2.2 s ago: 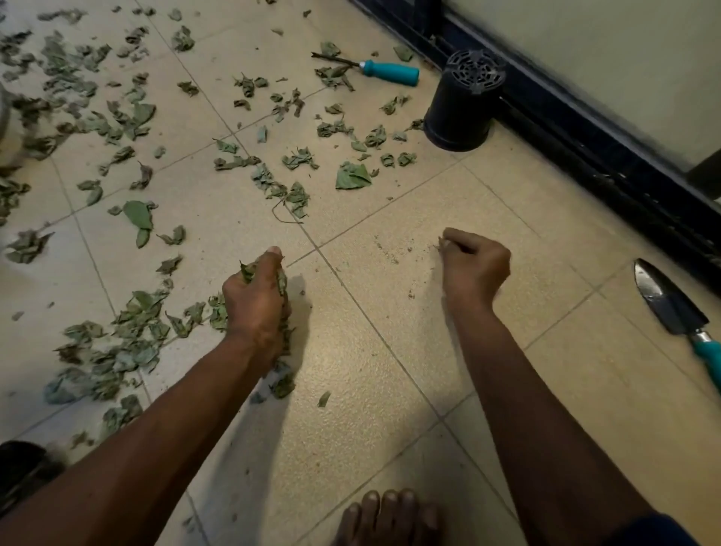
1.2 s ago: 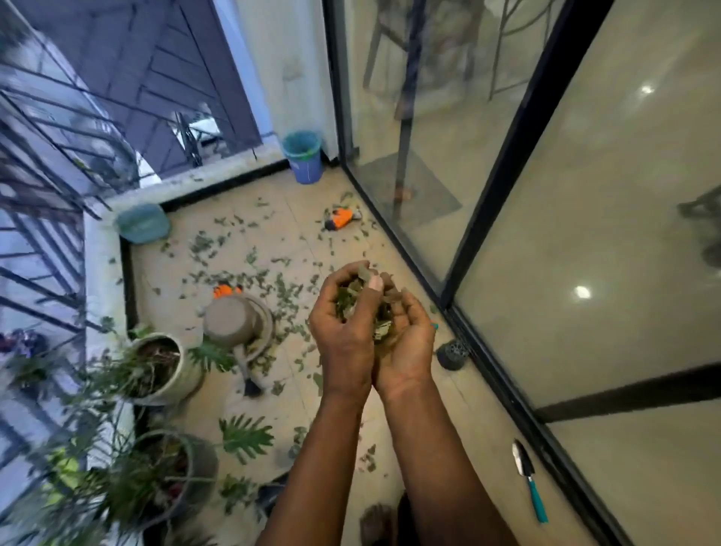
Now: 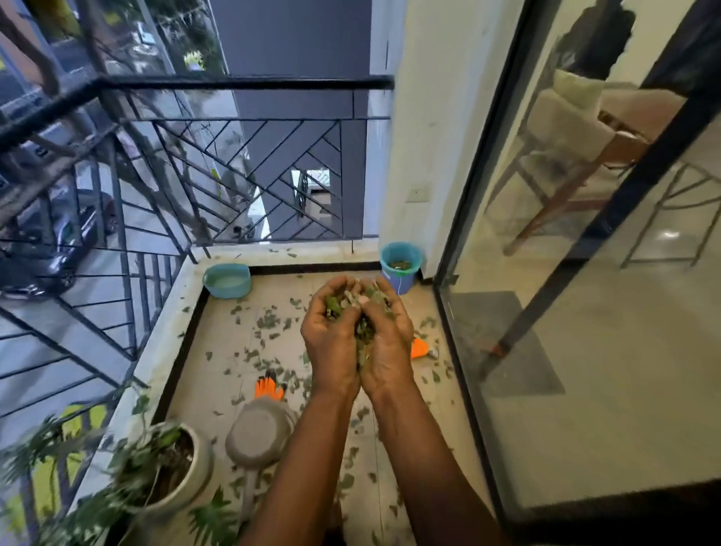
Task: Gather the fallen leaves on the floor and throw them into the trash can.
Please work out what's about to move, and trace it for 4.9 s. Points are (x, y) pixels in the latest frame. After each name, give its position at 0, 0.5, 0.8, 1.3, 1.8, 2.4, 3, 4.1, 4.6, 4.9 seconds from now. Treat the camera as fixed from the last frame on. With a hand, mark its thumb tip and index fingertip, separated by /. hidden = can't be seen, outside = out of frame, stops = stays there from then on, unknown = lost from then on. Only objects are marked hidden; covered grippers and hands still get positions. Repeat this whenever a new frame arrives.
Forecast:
handful of dry green leaves: (358, 316) (369, 244) (392, 202) (403, 213) (396, 256) (400, 268) (400, 268) hidden hidden hidden
left hand: (356, 309)/(345, 280) (360, 215)/(357, 199) (391, 172)/(389, 169) (402, 181)/(404, 178) (398, 227)/(402, 229) (395, 245)/(394, 249) (410, 183)/(416, 171) (417, 326)/(450, 344) (408, 447)/(436, 479) (432, 502)/(450, 526)
right hand: (359, 303)/(369, 282) (383, 209)/(376, 194) (413, 158)/(403, 155) (416, 177)/(411, 173) (401, 230)/(397, 234) (408, 252)/(409, 251) (416, 200)/(430, 190) (378, 353)/(396, 372) (316, 478)/(357, 518) outside

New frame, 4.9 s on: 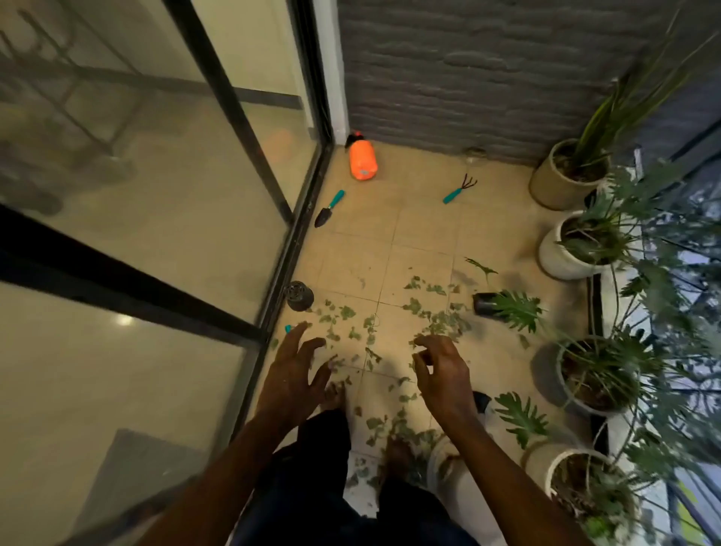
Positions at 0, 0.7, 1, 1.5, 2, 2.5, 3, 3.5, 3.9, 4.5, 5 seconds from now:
handful of dry green leaves: (446, 322) (446, 322) (446, 322) (446, 322) (446, 322) (445, 321) (428, 315) (432, 316) (431, 316) (437, 313) (437, 318)
left hand: (330, 366)/(321, 345) (338, 282)/(334, 274) (350, 279)/(342, 268) (386, 288)/(382, 272) (356, 296)/(341, 288) (404, 301)/(400, 288) (421, 298)/(418, 280) (421, 323)/(435, 307) (446, 270)/(445, 251) (464, 302)/(478, 292) (429, 321)/(442, 304)
right hand: (418, 357)/(416, 342) (372, 296)/(381, 288) (376, 295)/(383, 286) (400, 289)/(407, 278) (422, 310)/(431, 303) (430, 319)/(447, 317) (429, 320)/(441, 315) (428, 320)/(443, 316) (431, 321)/(452, 320) (437, 321)/(453, 320) (453, 323)/(473, 327)

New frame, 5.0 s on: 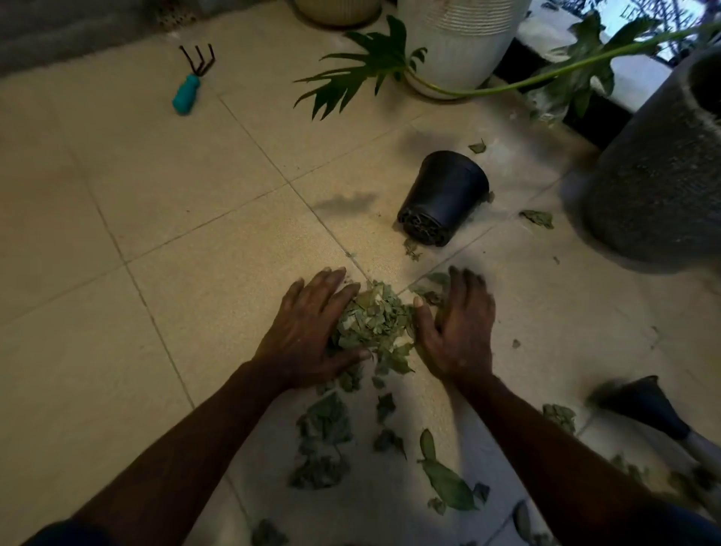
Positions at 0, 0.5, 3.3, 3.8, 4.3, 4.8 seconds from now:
left hand: (369, 347)/(354, 283) (364, 319)/(354, 312) unknown
right hand: (419, 299)/(455, 269) (369, 319)/(381, 310) unknown

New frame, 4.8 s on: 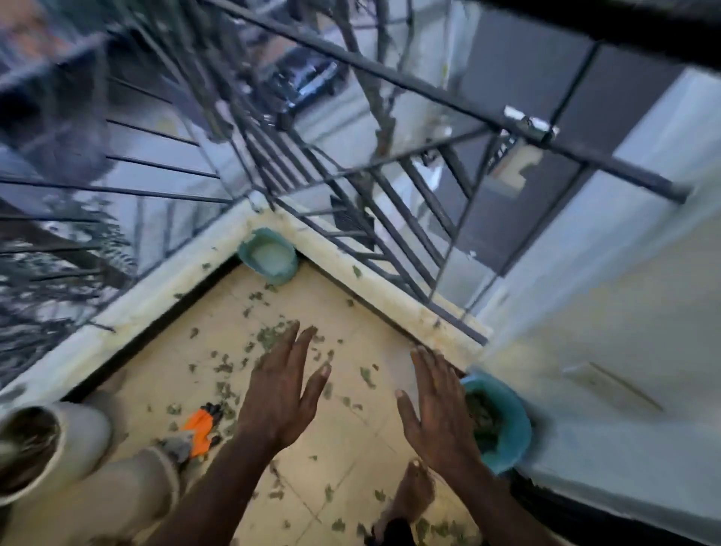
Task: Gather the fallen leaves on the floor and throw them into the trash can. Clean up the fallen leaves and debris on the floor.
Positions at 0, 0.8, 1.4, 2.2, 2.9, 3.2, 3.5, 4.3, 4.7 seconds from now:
left hand: (324, 364)/(308, 326) outside unknown
right hand: (401, 392)/(416, 352) outside outside unknown

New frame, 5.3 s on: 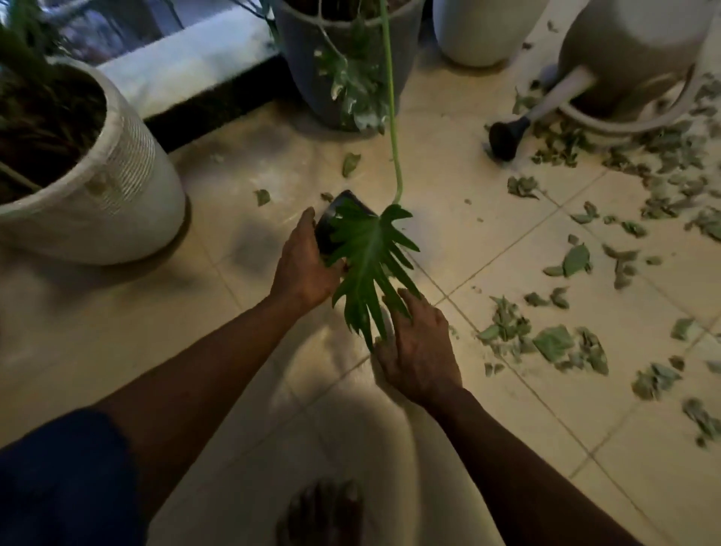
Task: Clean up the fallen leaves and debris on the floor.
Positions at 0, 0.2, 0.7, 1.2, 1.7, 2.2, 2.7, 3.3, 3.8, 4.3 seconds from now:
small black plastic pot: (340, 223) (326, 251) (193, 255) (190, 272) stops
handful of dry green leaves: (541, 340) (541, 340) (541, 340) (541, 340) (541, 340) (541, 340) (541, 340) (541, 340) (516, 325) (476, 314)
left hand: (356, 254)/(319, 216) (325, 281)/(321, 272) (206, 289)/(198, 290) (320, 318)/(285, 273) (298, 217)/(270, 197) (373, 204)/(346, 172) (402, 183)/(378, 149) (396, 274)/(387, 239) (461, 298)/(452, 265) (455, 287)/(444, 261)
right hand: (379, 337)/(390, 300) (356, 350)/(359, 323) (359, 333)/(364, 304) (367, 310)/(385, 268) (404, 291)/(423, 258) (407, 289)/(426, 258) (410, 286)/(425, 259) (429, 281)/(437, 262) (580, 328)/(619, 338) (493, 360)/(557, 373)

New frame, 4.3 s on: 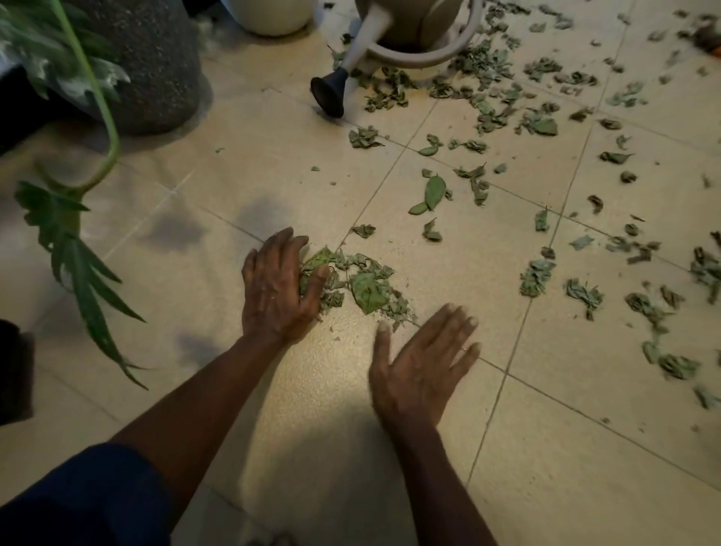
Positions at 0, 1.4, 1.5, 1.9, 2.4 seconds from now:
handful of dry green leaves: (358, 284) (306, 277) (303, 282) (360, 276) (446, 258)
left hand: (320, 262)/(305, 240) (317, 282)/(290, 238) (318, 282)/(292, 239) (340, 299)/(305, 239) (397, 282)/(381, 258)
right hand: (386, 324)/(453, 310) (310, 293)/(316, 265) (312, 288)/(321, 273) (349, 260)/(355, 274) (456, 231)/(456, 247)

